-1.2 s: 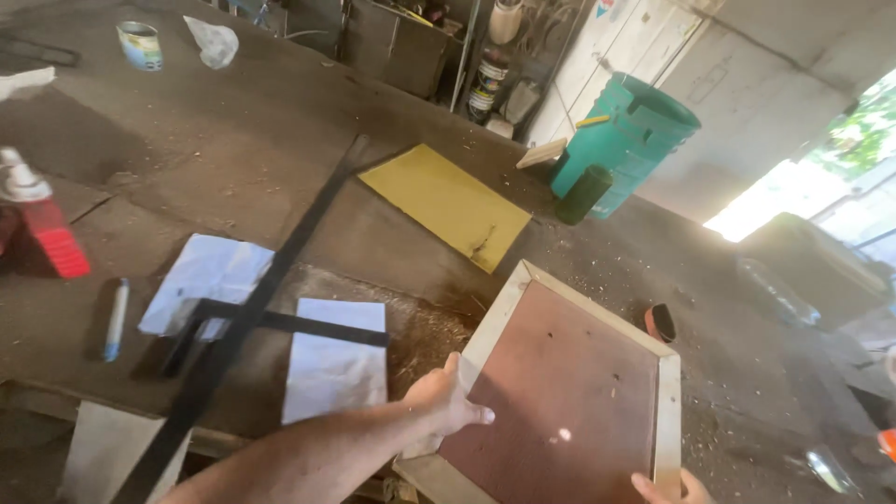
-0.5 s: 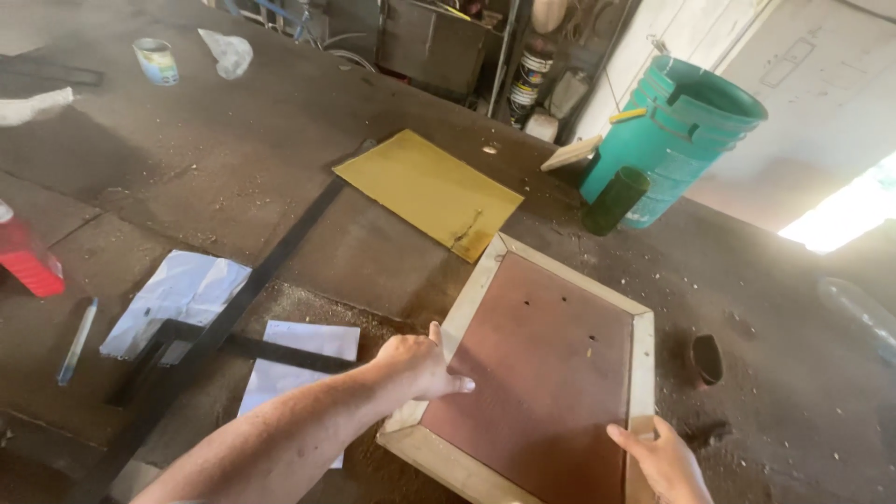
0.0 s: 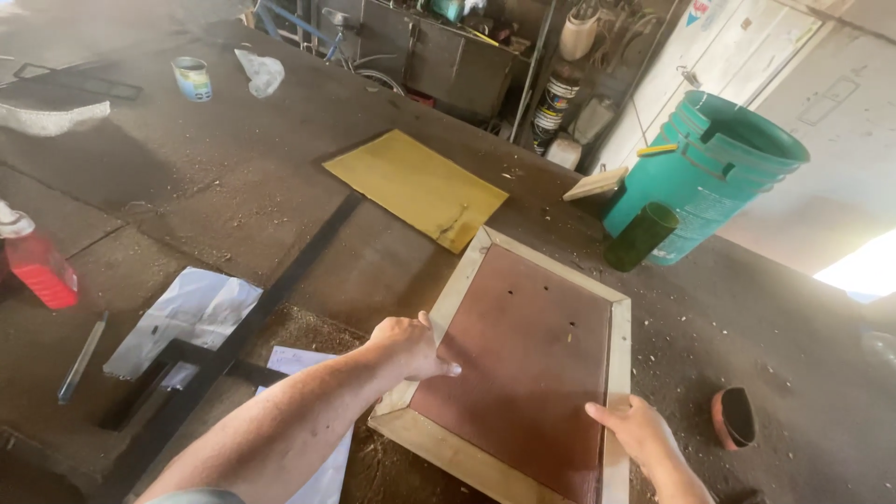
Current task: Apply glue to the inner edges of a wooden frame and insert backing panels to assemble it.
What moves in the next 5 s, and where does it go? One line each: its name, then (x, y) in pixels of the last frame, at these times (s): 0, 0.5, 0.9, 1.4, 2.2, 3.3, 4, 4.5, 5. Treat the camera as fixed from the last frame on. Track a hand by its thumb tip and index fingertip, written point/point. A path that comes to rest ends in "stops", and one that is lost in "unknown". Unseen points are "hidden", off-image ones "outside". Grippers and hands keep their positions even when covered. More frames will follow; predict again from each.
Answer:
wooden frame with brown backing: (518, 364) (504, 328) (494, 301) (487, 293) (501, 303) (485, 296) stops
yellow panel: (416, 188) (416, 188) (416, 188) (416, 188) (416, 188) (416, 188) (416, 188) (290, 101) (270, 74)
left hand: (464, 371)/(418, 319) (449, 325)/(408, 285) (443, 312)/(403, 271) (439, 301)/(398, 263) (452, 315)/(410, 298) (394, 220)/(403, 219) (400, 205)/(404, 204) (408, 200)/(410, 203) (370, 204)/(376, 206)
right hand: (587, 404)/(632, 397) (546, 356)/(592, 356) (545, 334)/(578, 325) (543, 323)/(547, 309) (483, 353)/(488, 328) (449, 337)/(476, 317) (459, 344)/(474, 314) stops

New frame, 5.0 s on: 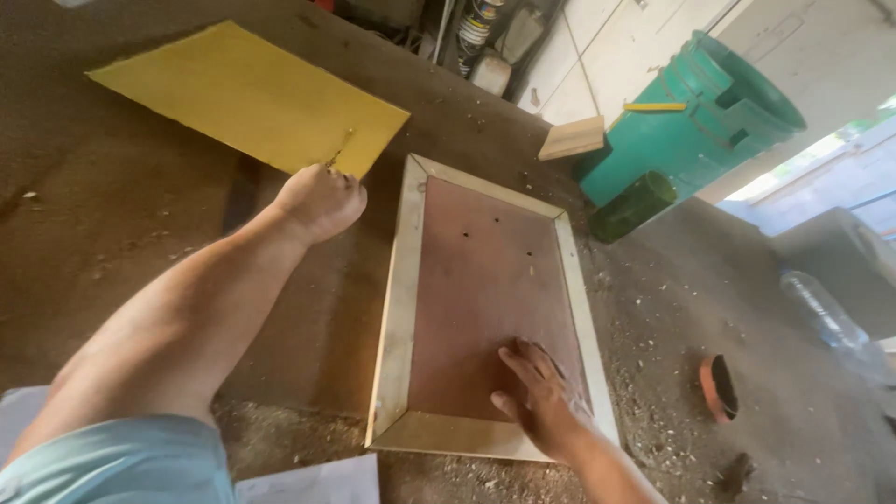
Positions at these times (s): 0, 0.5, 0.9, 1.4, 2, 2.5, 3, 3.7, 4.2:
yellow panel: (252, 101) (245, 169) (250, 176) (257, 166) (272, 131) (484, 261) (477, 294) (500, 298) (497, 304)
left hand: (332, 198)/(340, 199) (270, 307)/(257, 318) (243, 289)/(197, 261) (216, 261)/(181, 255) (297, 220)/(285, 209) (447, 311)/(439, 289) (412, 330)/(409, 315) (460, 349)/(429, 303) (471, 350)/(448, 301)
right hand: (497, 398)/(503, 348) (497, 406)/(501, 358) (495, 412)/(501, 366) (498, 400)/(506, 354) (498, 403)/(502, 356) (516, 396)/(526, 379) (526, 409)/(532, 397) (538, 487)/(537, 434) (541, 474)/(554, 420)

